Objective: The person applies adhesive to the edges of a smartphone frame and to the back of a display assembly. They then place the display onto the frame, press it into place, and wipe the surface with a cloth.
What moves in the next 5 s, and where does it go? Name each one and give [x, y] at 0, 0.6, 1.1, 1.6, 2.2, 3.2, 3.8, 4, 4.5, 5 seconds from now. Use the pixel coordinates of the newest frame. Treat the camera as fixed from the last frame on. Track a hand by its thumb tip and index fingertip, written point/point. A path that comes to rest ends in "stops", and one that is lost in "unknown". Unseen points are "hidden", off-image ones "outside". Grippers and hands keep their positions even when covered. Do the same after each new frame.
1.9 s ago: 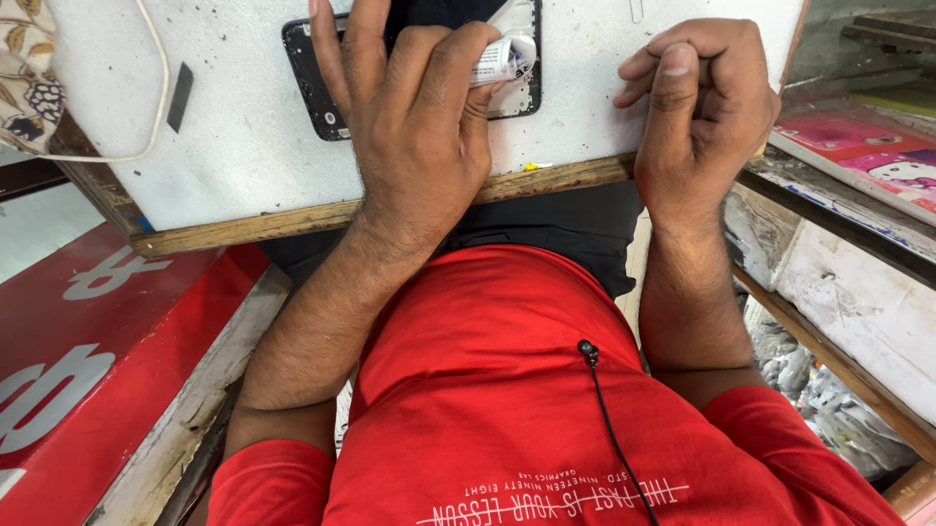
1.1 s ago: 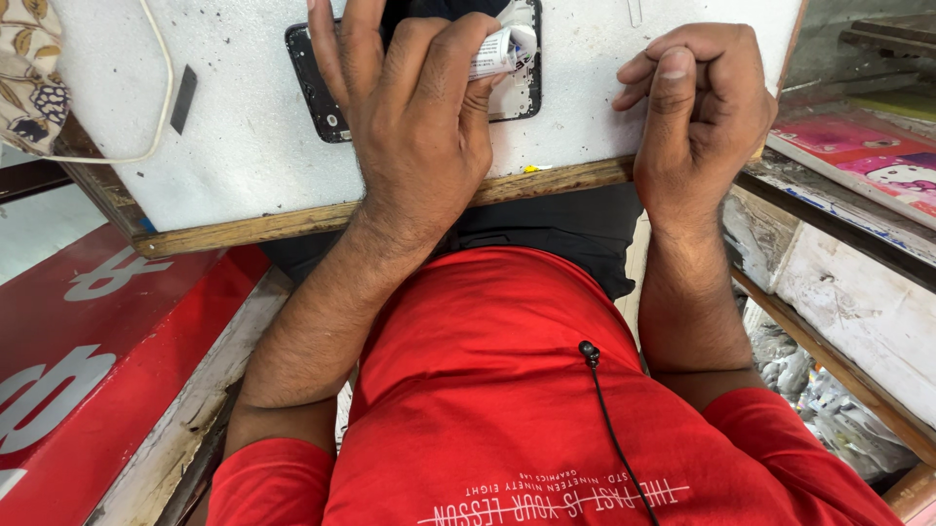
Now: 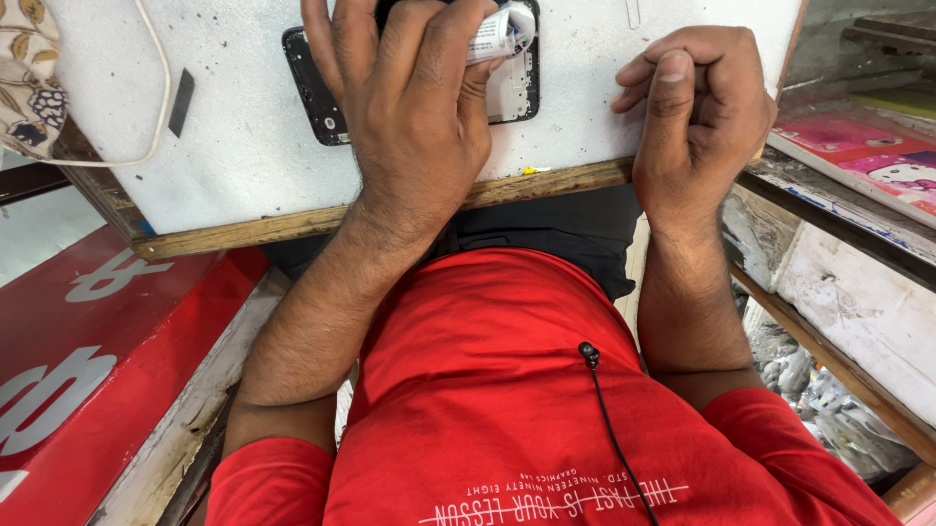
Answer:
glue tube with green nozzle: [496, 34] [493, 24] [492, 17] [495, 20] [494, 20] [492, 18] [183, 152] [114, 237] [127, 221] [97, 215]
phone display assembly: [431, 15] [431, 15] [431, 15] [431, 15] [431, 15] [431, 15] [431, 15] [431, 15] outside [470, 13]
left hand: [494, 45]/outside [487, 39]/outside [470, 33]/outside [482, 33]/outside [487, 32]/outside [482, 27]/outside [197, 195]/[202, 135] [131, 265]/[157, 203] [112, 250]/[151, 207] [85, 241]/[110, 198]
right hand: [677, 57]/[659, 53] [674, 58]/[657, 53] [674, 56]/[656, 52] [674, 59]/[657, 54] [674, 60]/[660, 54] [675, 57]/[658, 56] [692, 86]/[663, 97] [688, 79]/[665, 99] [312, 3]/outside unknown

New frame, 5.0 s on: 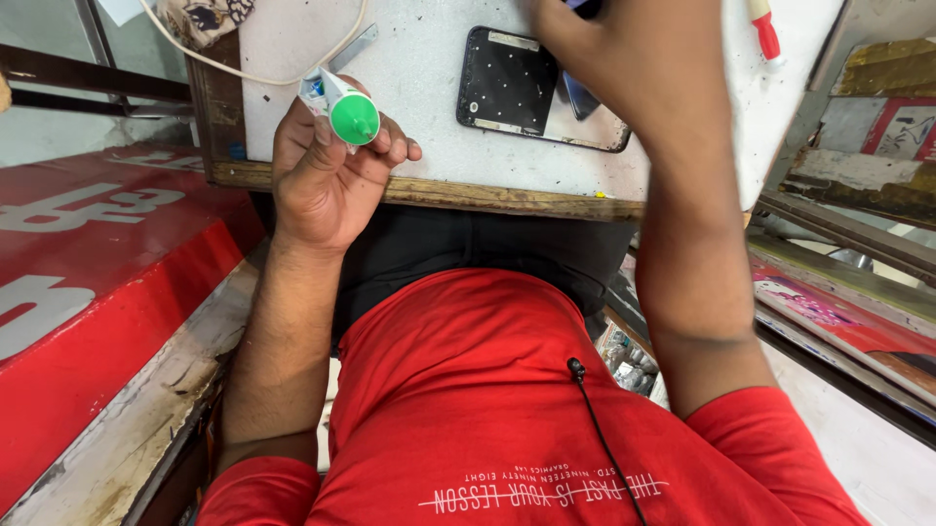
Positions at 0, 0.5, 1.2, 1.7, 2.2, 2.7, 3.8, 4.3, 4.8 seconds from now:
glue tube with green nozzle: [344, 111] [394, 80] [629, 27] [656, 35] [653, 42] [641, 49] [629, 56] [624, 57] [620, 56]
phone display assembly: [639, 69] [707, 118] [682, 159] [675, 164] [672, 168] stops
left hand: [325, 128]/[356, 102] [386, 104]/[403, 88] [617, 51]/[623, 2] [632, 43]/outside [616, 51]/[650, 6] [610, 53]/[640, 17] [583, 59]/[623, 25] [575, 60]/[617, 26] [566, 62]/[613, 26]

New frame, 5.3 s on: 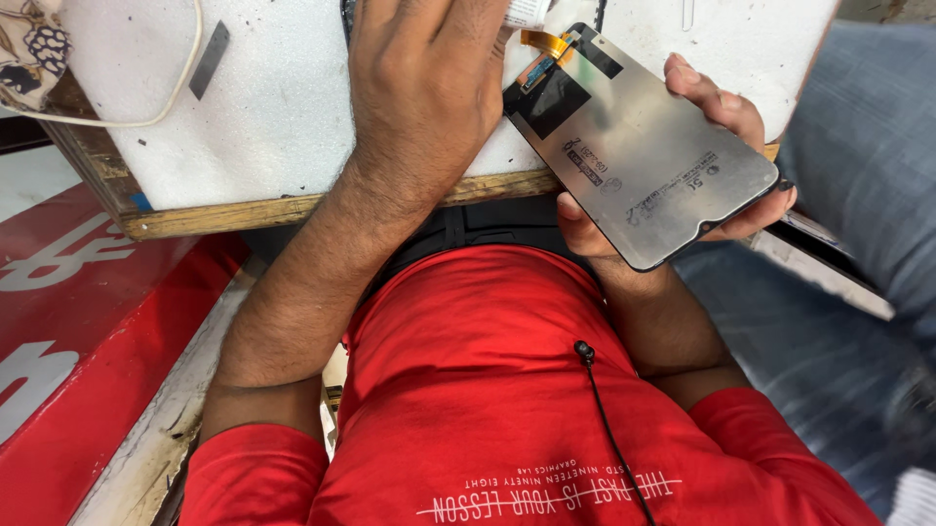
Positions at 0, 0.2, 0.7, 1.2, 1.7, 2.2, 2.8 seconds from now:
glue tube with green nozzle: [526, 10] [525, 15] [517, 21] [510, 25] [501, 27] [494, 34] [481, 39]
left hand: [477, 27]/outside [482, 22]/outside [474, 36]/outside [471, 38]/outside [460, 38]/outside [451, 45]/outside [444, 37]/outside

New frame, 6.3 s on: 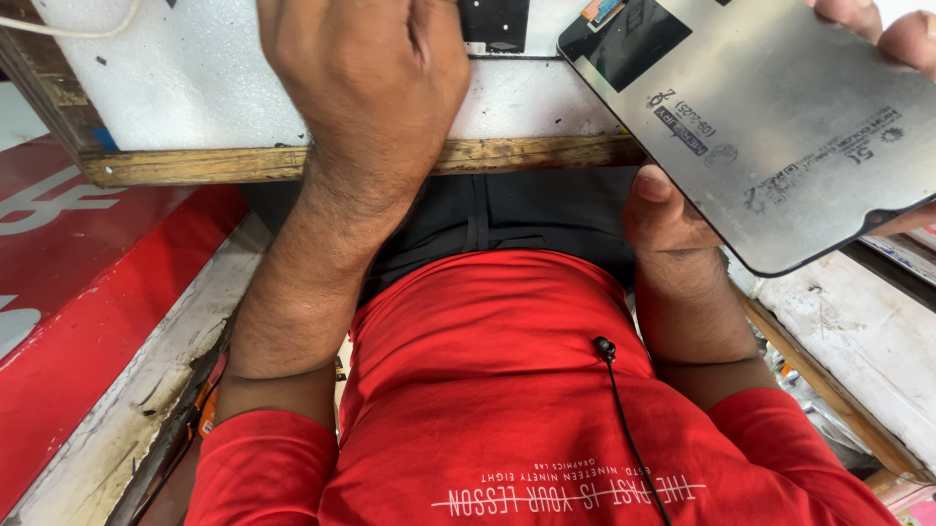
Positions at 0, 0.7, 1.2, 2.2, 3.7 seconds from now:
phone display assembly: [763, 114] [768, 110] [786, 95] outside outside
right hand: [657, 175]/[709, 144] [651, 166]/[701, 146] [665, 160]/[783, 117] outside outside

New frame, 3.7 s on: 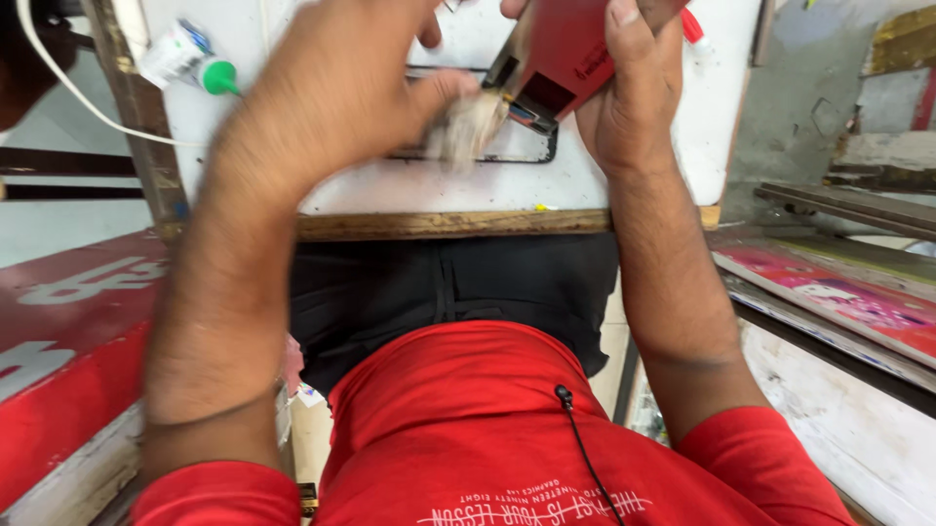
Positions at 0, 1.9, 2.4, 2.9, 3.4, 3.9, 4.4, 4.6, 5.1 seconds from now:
phone display assembly: [573, 47] [627, 27] [546, 108] [545, 113] [545, 117] hidden hidden hidden hidden
floral patterned cloth: [468, 126] [549, 68] hidden hidden hidden hidden hidden hidden hidden
left hand: [471, 59]/[439, 1] [482, 60]/[476, 15] unknown
right hand: [624, 14]/outside [611, 15]/outside [593, 38]/[569, 20] [581, 20]/outside [597, 40]/[582, 27] [596, 39]/[595, 5] [584, 37]/[589, 6] [591, 45]/[591, 17] [598, 38]/[583, 32]

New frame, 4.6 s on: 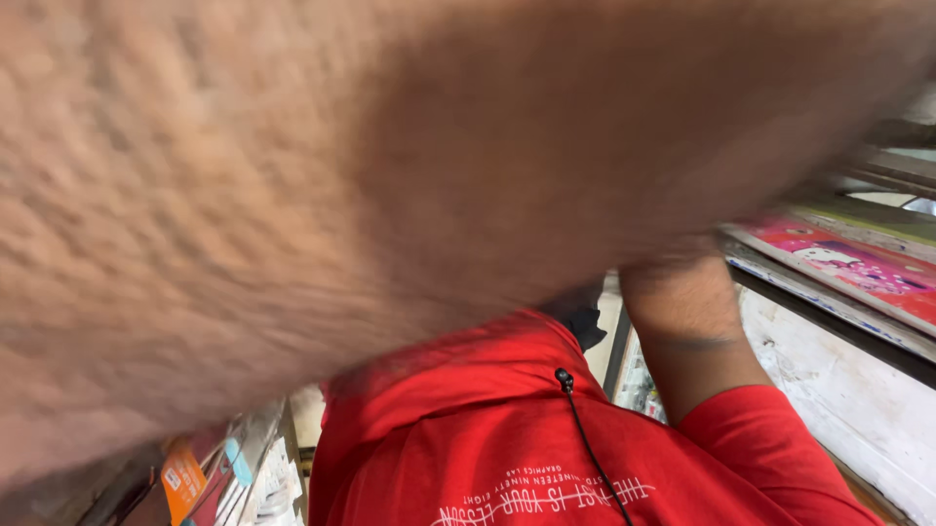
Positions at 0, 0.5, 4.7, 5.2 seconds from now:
phone display assembly: hidden hidden outside [638, 0]
right hand: [606, 10]/outside [614, 1]/outside outside outside

